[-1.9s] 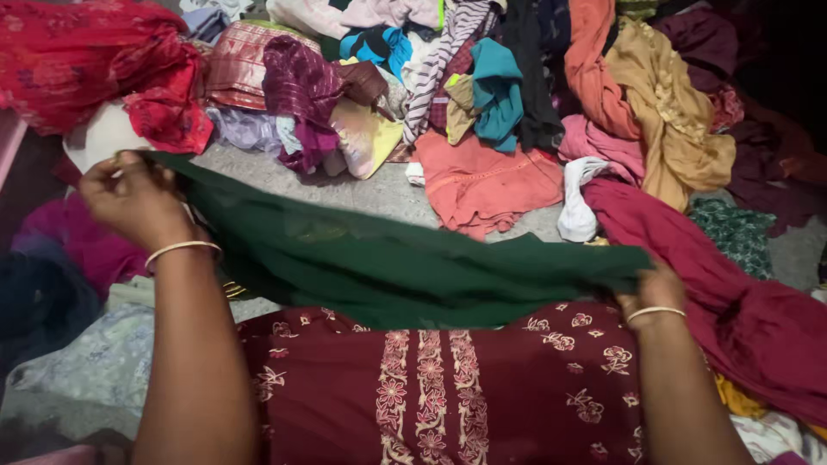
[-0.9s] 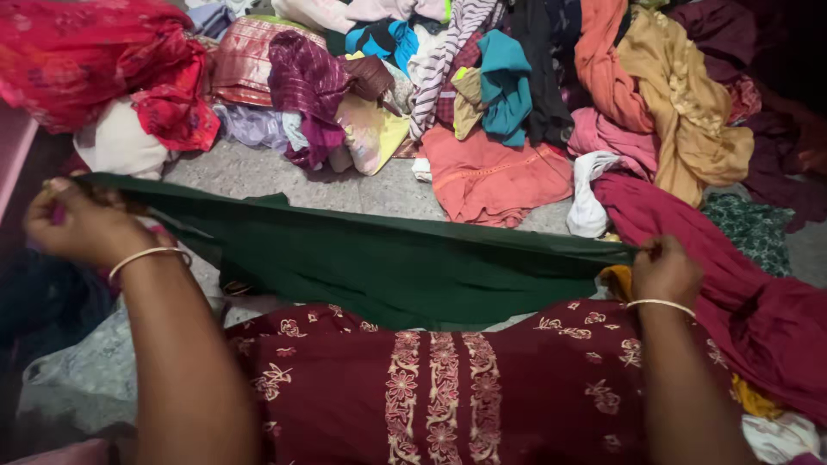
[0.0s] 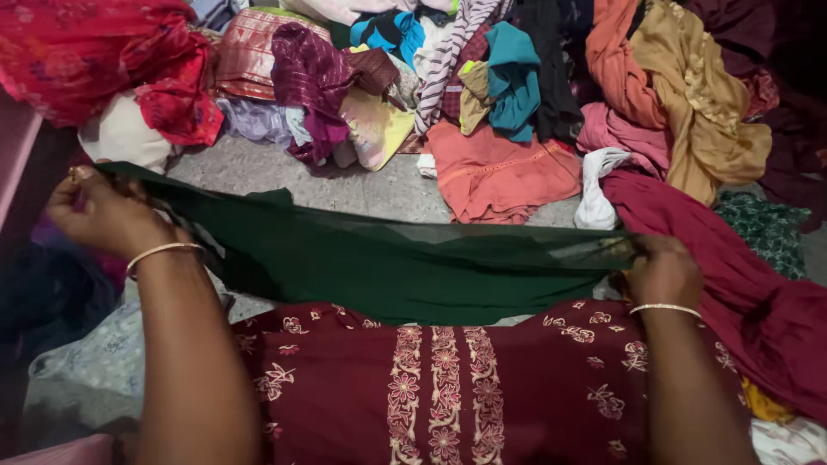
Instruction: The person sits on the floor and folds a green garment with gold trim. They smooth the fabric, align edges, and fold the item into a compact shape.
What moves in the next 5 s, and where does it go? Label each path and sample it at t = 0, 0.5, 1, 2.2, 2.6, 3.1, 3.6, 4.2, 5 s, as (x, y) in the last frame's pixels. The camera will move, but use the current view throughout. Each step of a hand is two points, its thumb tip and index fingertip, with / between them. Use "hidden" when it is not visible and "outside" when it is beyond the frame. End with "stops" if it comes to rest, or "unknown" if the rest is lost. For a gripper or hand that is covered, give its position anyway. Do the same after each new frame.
dark green garment with gold trim: (388, 269) (394, 263) (385, 261) (388, 273) (389, 271) (391, 269) (392, 263) (390, 262) (448, 304)
left hand: (72, 168)/(71, 177) (66, 173)/(66, 183) (39, 179)/(43, 190) (35, 185)/(34, 192) (31, 186)/(33, 194) (29, 188)/(34, 195) (55, 174)/(52, 185) (34, 172)/(41, 183) (248, 145)/(239, 140)
right hand: (644, 255)/(637, 243) (660, 252)/(653, 243) (654, 249)/(657, 246) (637, 277)/(624, 273) (630, 282)/(622, 280) (653, 255)/(656, 252) (691, 251)/(695, 247) (699, 252)/(706, 248) (649, 180)/(654, 176)

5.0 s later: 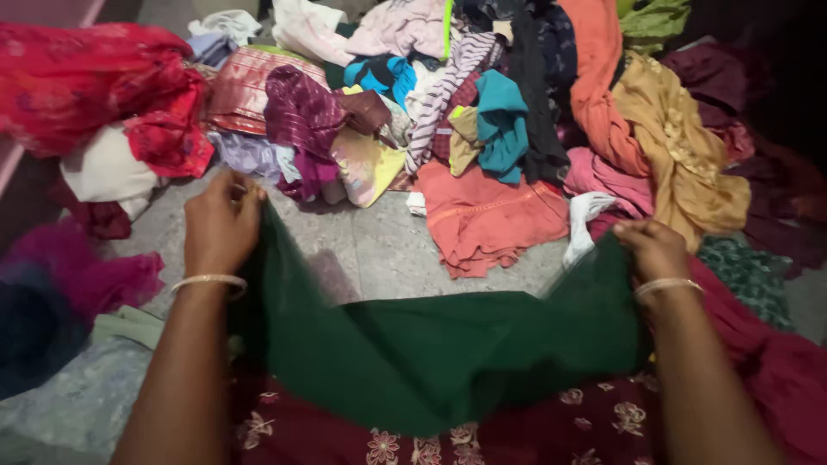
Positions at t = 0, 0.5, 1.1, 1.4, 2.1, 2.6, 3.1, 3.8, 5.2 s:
dark green garment with gold trim: (433, 355) (403, 295) (421, 284) stops
left hand: (235, 190)/(226, 185) (287, 227)/(276, 212) (465, 320)/(458, 298) (467, 324)/(463, 307) (456, 313)/(460, 290) (458, 311)/(458, 290) (459, 308)/(459, 288) (453, 306)/(454, 285) (456, 305)/(456, 297)
right hand: (634, 231)/(639, 227) (573, 291)/(568, 296) (473, 320)/(471, 311) (474, 319)/(471, 306) (474, 312)/(469, 293) (470, 310)/(471, 301) stops

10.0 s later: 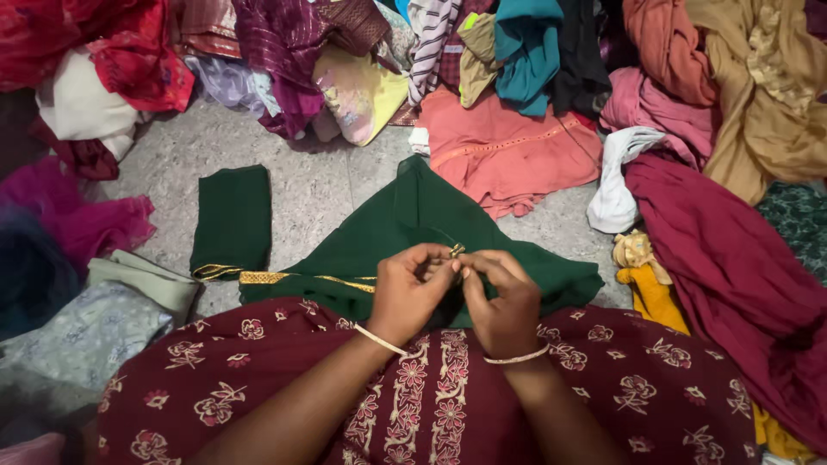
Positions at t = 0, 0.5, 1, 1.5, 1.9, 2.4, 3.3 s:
dark green garment with gold trim: (417, 232) (425, 235) (406, 249) (437, 293) (375, 242) (457, 188) (419, 281)
left hand: (454, 262)/(454, 258) (461, 278)/(462, 275) (455, 309)/(455, 297) (424, 340)/(427, 323) (130, 167)/(124, 152) (166, 45)/(161, 36) (294, 186)/(286, 170)
right hand: (469, 268)/(464, 256) (490, 282)/(476, 273) (455, 299)/(438, 271) (456, 311)/(469, 304) (552, 209)/(567, 188) (734, 125)/(751, 78) (572, 247)/(586, 264)

